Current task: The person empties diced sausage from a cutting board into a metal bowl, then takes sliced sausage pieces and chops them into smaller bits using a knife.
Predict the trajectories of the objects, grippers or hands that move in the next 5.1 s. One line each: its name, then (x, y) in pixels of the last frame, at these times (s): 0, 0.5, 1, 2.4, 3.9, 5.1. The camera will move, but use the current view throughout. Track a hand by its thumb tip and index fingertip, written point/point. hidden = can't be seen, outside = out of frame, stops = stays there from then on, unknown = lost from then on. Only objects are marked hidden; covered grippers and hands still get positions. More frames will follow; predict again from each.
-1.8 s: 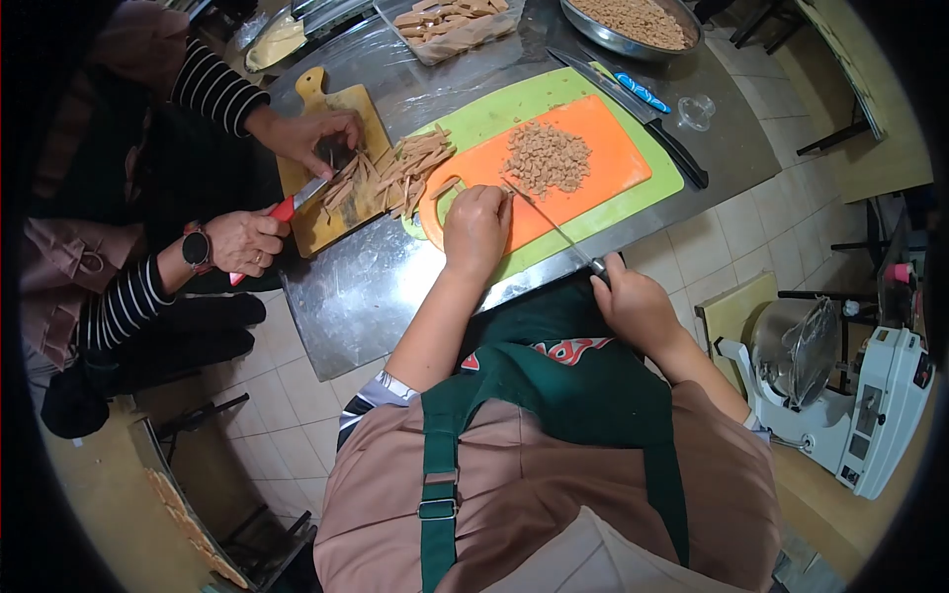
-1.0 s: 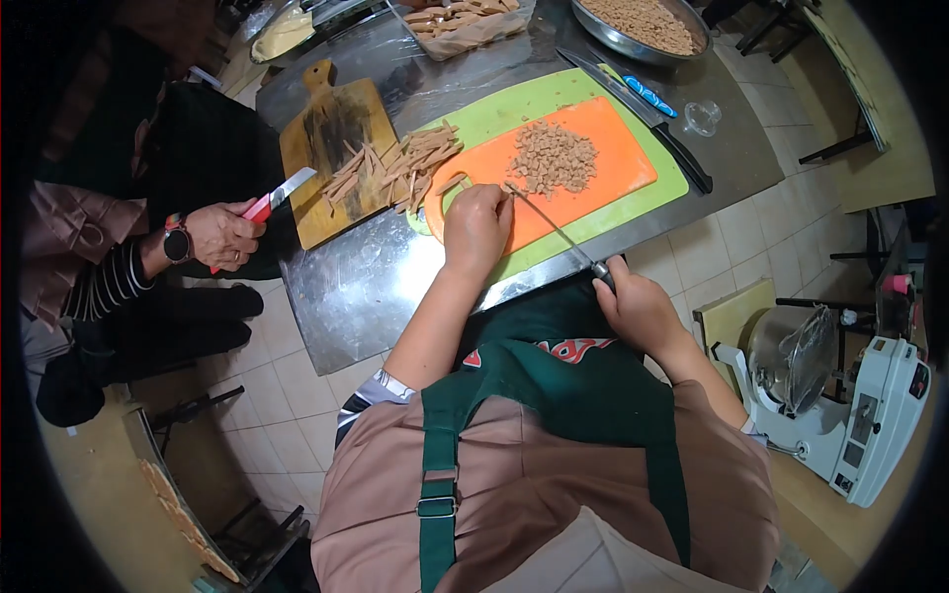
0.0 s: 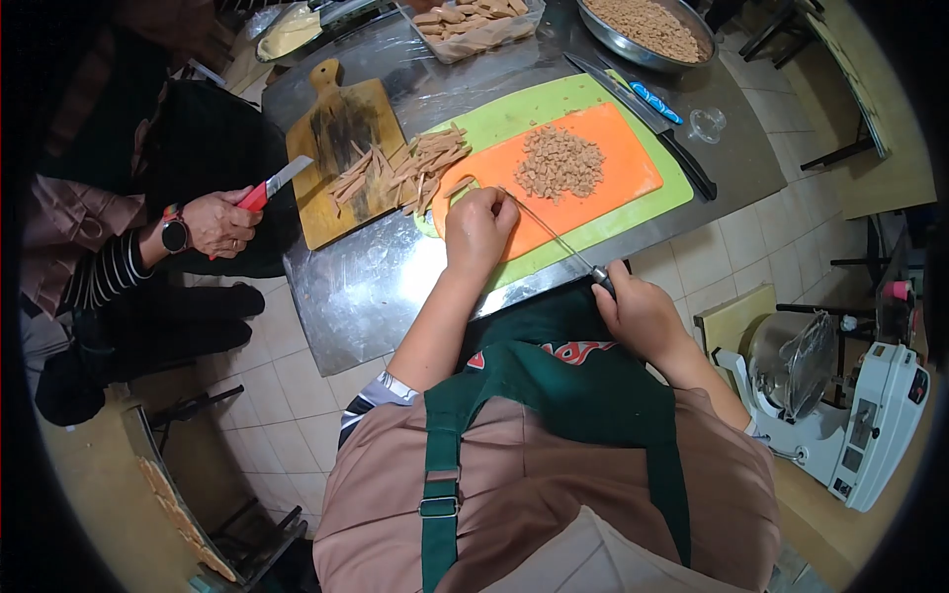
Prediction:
long knife with dark handle: (564, 242) (556, 238) (587, 236) (584, 194) (587, 200) (586, 208)
bunch of sausage strips: hidden hidden hidden hidden (485, 180) (514, 192)
pile of diced sausage: (559, 162) (559, 162) (563, 160) (576, 153) stops
left hand: (511, 202)/(501, 208) (510, 204)/(497, 207) (484, 197)/(483, 189) (486, 233)/(474, 222) (490, 191)/(480, 171) (498, 169)/(507, 163)
right hand: (598, 290)/(614, 281) (586, 285)/(602, 276) (616, 287)/(624, 283) (611, 232)/(622, 242) (613, 244)/(624, 244) (612, 248)/(627, 249)

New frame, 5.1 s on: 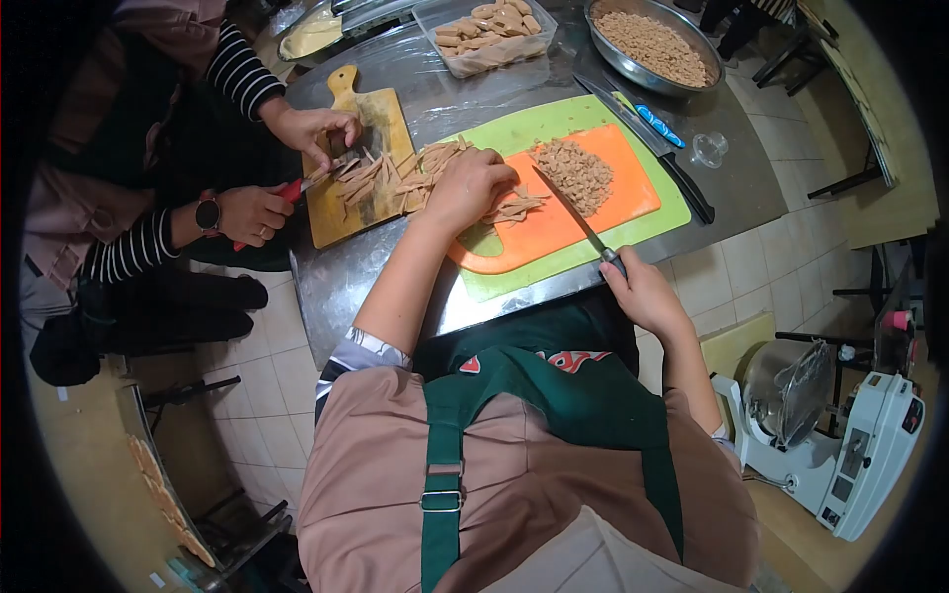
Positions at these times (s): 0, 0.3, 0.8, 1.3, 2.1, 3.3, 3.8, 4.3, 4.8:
long knife with dark handle: (583, 225) (582, 224) (580, 220) (573, 230) (586, 256) (575, 252) (563, 245) (557, 240) (568, 246)
left hand: (500, 183)/(510, 178) (471, 165)/(473, 154) (534, 218)/(528, 194) (540, 216)/(536, 198) (537, 208)/(535, 201) (531, 212)/(528, 210) (532, 214)/(527, 214) (530, 218)/(528, 211) (528, 224)/(525, 217)
right hand: (605, 265)/(620, 267) (604, 266)/(619, 268) (603, 267)/(618, 267) (595, 272)/(610, 271) (605, 305)/(622, 299) (595, 300)/(611, 294) (584, 293)/(601, 286) (579, 288)/(595, 282) (593, 297)/(610, 289)

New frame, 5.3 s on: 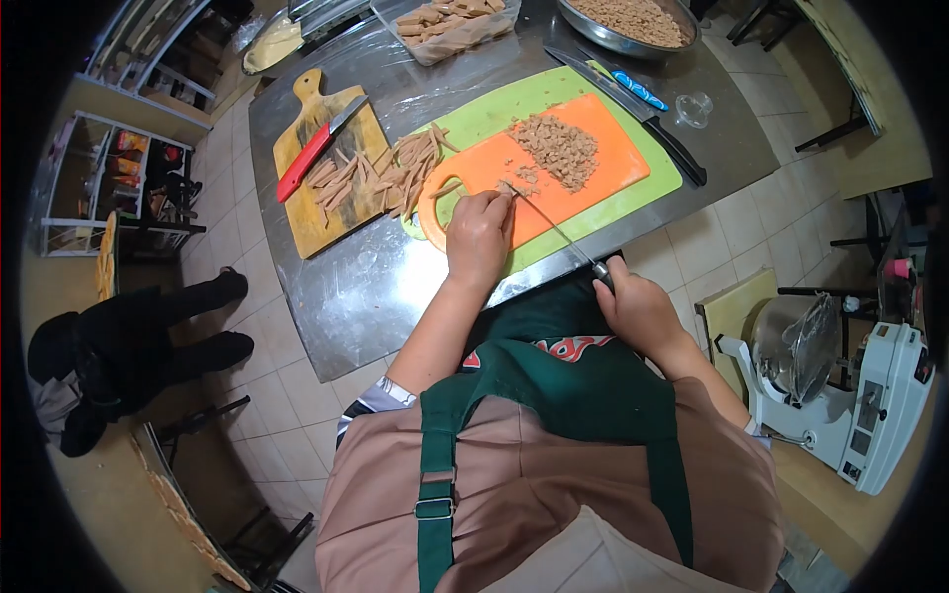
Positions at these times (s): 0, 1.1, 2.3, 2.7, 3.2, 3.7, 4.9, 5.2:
long knife with dark handle: (564, 236) (536, 214) (556, 230) (557, 231) (531, 214) (552, 222) (553, 238) (529, 220)
right hand: (596, 286)/(612, 275) (566, 261)/(582, 251) (587, 274)/(604, 265) (584, 275)/(599, 266) (561, 261)/(579, 250) (584, 273)/(602, 265) (586, 285)/(604, 276) (562, 266)/(580, 257)

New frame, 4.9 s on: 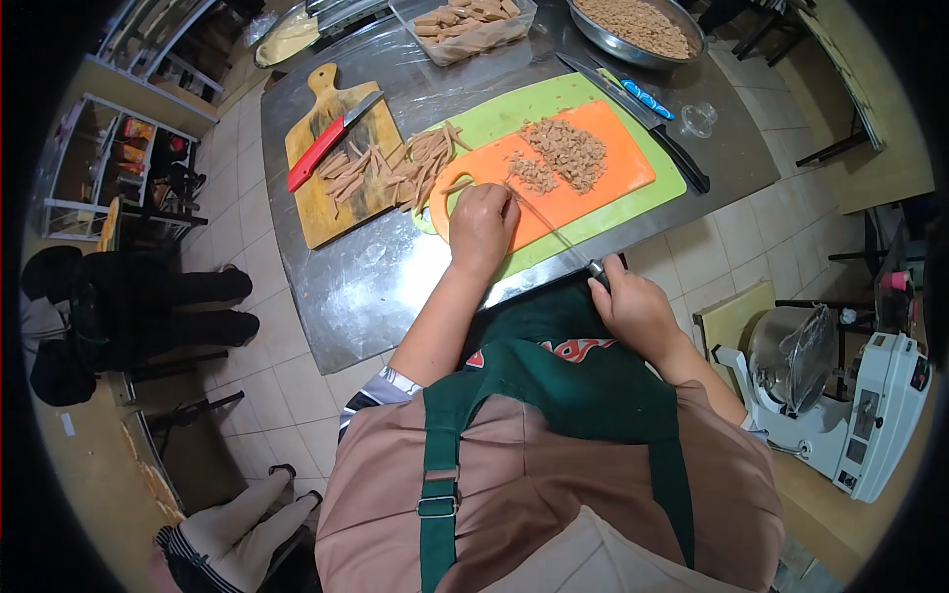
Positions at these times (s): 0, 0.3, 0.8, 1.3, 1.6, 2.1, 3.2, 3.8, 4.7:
long knife with dark handle: (562, 237) (539, 219) (566, 218) (562, 223) (568, 219) (565, 231) (546, 217) (549, 223) (551, 227)
right hand: (593, 284)/(610, 276) (570, 265)/(586, 257) (595, 264)/(611, 256) (590, 269)/(605, 261) (597, 270)/(613, 261) (595, 275)/(610, 269) (577, 263)/(593, 255) (578, 267)/(594, 257) (583, 269)/(599, 260)

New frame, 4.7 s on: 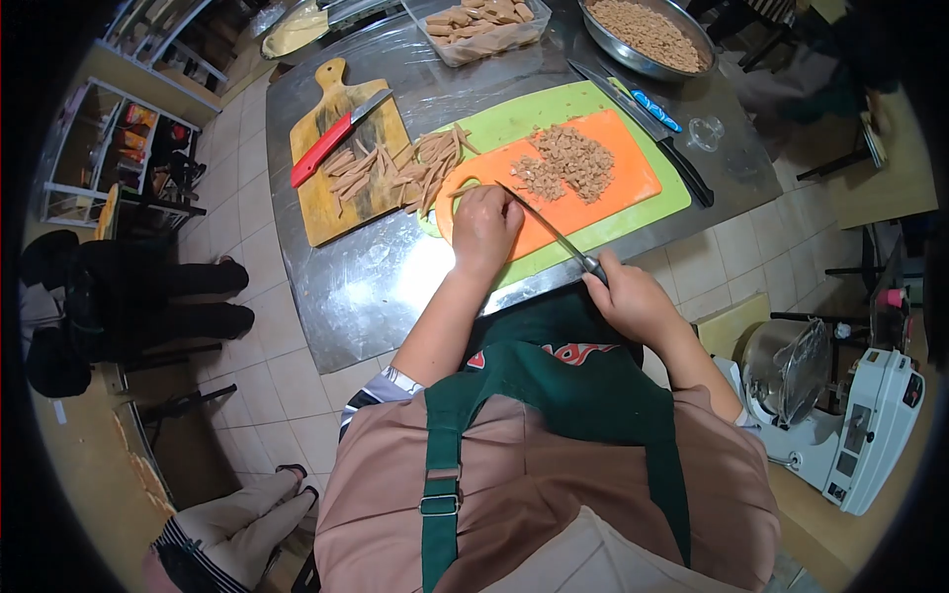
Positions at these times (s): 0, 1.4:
long knife with dark handle: (558, 236) (577, 206)
left hand: (512, 205)/(506, 207) (484, 213)/(477, 198)
right hand: (588, 279)/(603, 270) (604, 249)/(618, 256)

